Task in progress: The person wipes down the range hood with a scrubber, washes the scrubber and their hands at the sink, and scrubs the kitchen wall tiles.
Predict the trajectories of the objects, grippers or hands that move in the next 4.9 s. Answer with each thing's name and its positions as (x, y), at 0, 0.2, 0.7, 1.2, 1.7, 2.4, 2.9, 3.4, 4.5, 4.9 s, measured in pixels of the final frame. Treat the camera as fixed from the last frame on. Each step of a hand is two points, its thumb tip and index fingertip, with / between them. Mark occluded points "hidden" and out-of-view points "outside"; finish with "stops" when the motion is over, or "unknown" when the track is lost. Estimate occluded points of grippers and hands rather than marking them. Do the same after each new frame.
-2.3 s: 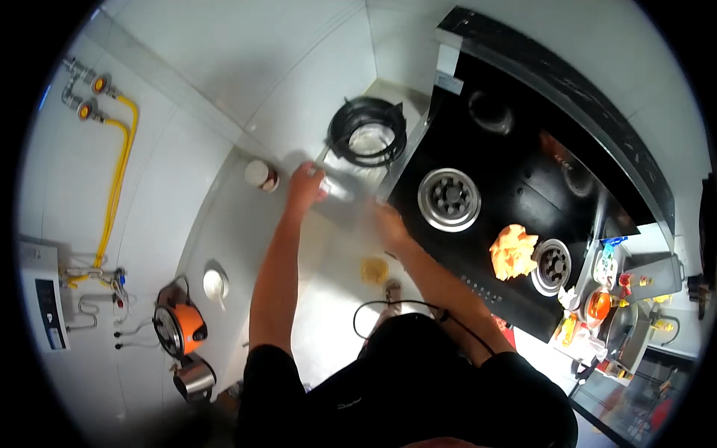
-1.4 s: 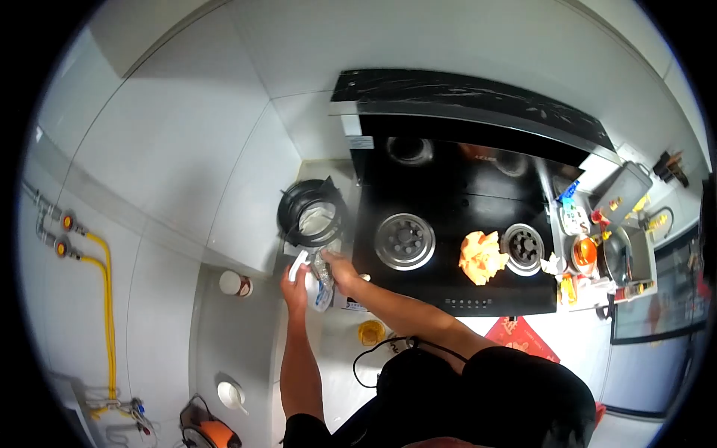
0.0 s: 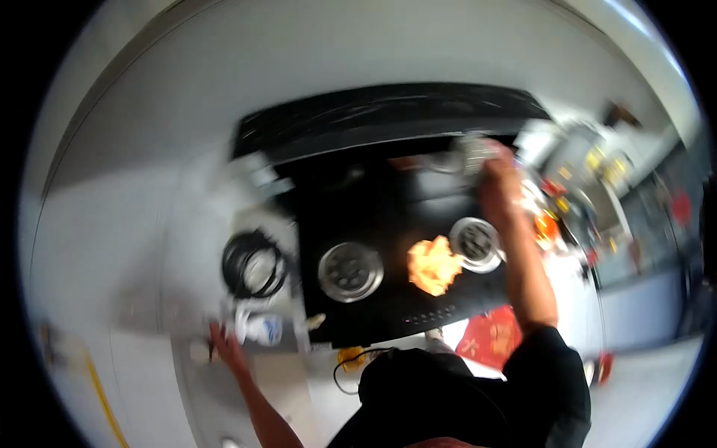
gray scrubbing cloth: (475, 153) (497, 81) outside (403, 10) outside outside outside outside outside outside
left hand: (230, 331)/(215, 321) (189, 333)/(183, 327) (84, 268)/(73, 252) (84, 271)/(74, 257) (83, 269)/(74, 258) (86, 271)/(80, 262) (84, 273)/(77, 262) (83, 272)/(75, 265) (83, 276)/(78, 276) (84, 275)/(78, 275)
right hand: (489, 159)/(484, 144) (505, 88)/(502, 75) (469, 1)/outside (414, 13)/(411, 6) outside outside outside outside outside outside

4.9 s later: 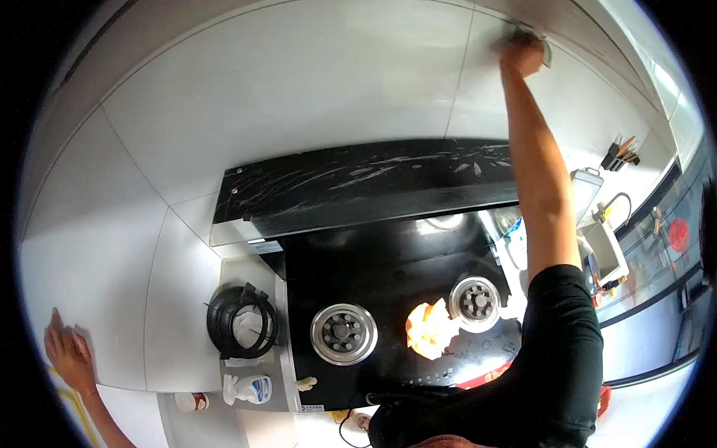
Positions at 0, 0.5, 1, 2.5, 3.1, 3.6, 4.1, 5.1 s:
gray scrubbing cloth: (524, 41) (350, 63) (291, 64) (466, 47) (450, 123) (309, 132) (532, 121) (506, 83)
left hand: (65, 331)/(59, 328) (64, 331)/(60, 330) (64, 330)/(60, 331) (64, 331)/(56, 321) (63, 331)/(55, 319) (62, 328)/(54, 314) (68, 331)/(59, 326) (64, 329)/(56, 321)
right hand: (507, 31)/(511, 32) (354, 66)/(349, 59) (321, 62)/(312, 55) (466, 57)/(465, 52) (451, 123)/(441, 116) (322, 135)/(314, 131) (524, 118)/(523, 114) (502, 90)/(498, 90)

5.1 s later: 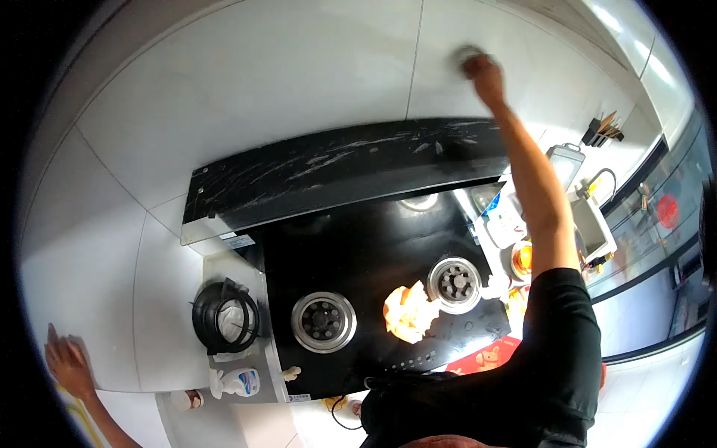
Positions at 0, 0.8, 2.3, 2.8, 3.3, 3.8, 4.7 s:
gray scrubbing cloth: (468, 59) (467, 104) (246, 71) outside (376, 5) (180, 78) (299, 112)
left hand: (62, 342)/(54, 335) (61, 341)/(51, 332) (60, 341)/(59, 345) stops
right hand: (464, 67)/(460, 66) (455, 106)/(456, 102) (260, 65)/(255, 58) outside (374, 8)/(381, 2) (188, 50)/(192, 41) (296, 107)/(281, 107)

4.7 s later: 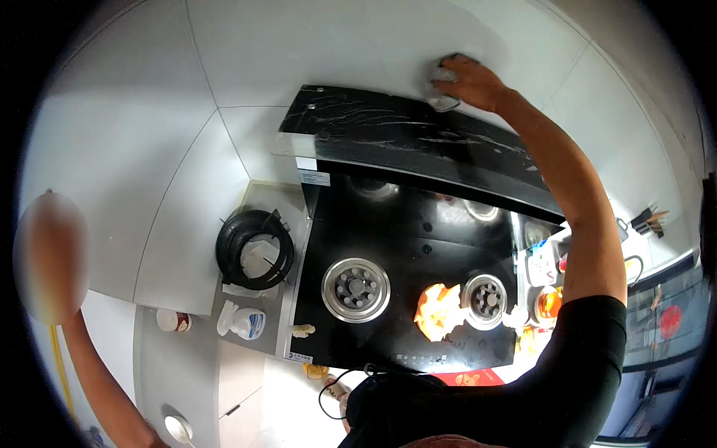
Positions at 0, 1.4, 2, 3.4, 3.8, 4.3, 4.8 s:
gray scrubbing cloth: (447, 83) (551, 109) hidden (291, 65) (270, 49) (295, 27) (382, 32)
right hand: (446, 77)/(432, 69) (545, 112)/(545, 95) (327, 0)/outside (294, 63)/(284, 57) (288, 51)/(287, 42) (312, 21)/(313, 16) (387, 35)/(388, 30)

